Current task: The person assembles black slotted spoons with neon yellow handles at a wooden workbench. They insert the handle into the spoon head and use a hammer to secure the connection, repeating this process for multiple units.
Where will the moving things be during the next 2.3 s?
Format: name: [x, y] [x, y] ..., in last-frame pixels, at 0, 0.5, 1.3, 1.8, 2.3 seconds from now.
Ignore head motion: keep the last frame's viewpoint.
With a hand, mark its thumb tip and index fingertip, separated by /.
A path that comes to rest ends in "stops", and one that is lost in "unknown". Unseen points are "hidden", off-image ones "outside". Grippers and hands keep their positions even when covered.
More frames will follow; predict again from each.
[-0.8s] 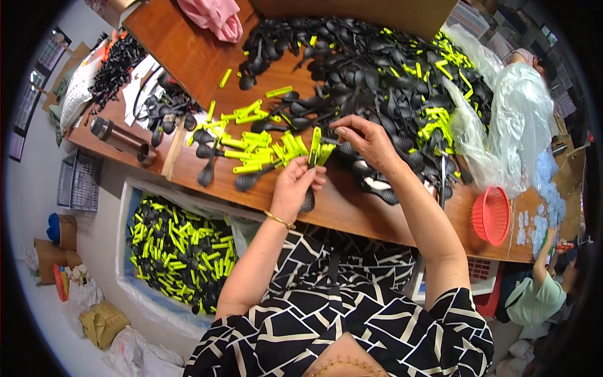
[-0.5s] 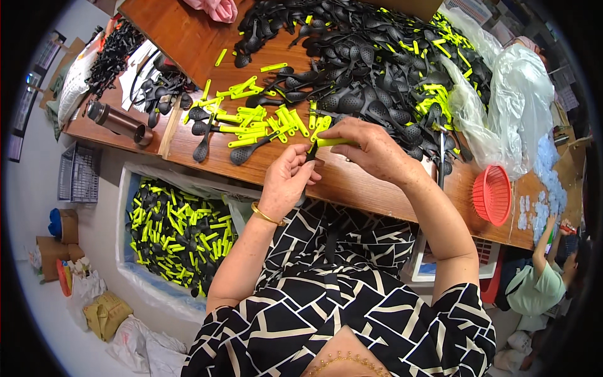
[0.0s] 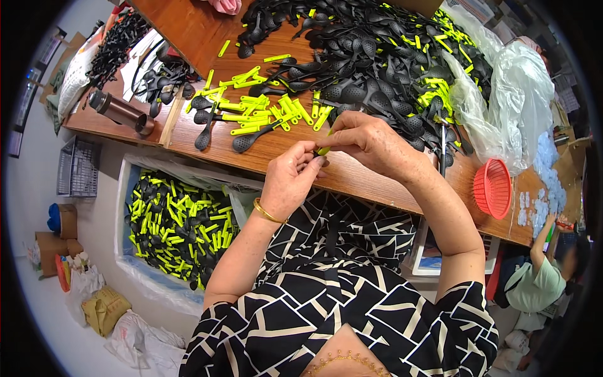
black slotted spoon: [309, 162] [312, 172] [304, 179] [298, 183] hidden
neon yellow handle: [325, 150] [335, 157] [326, 152] [335, 172] hidden
left hand: [320, 159]/[322, 147] [324, 168]/[320, 164] [317, 171]/[315, 164] [313, 180]/[312, 168] [214, 225]/[207, 219]
right hand: [334, 151]/[322, 141] [337, 160]/[341, 142] [322, 161]/[321, 155] [329, 183]/[329, 172] [333, 123]/[326, 121]

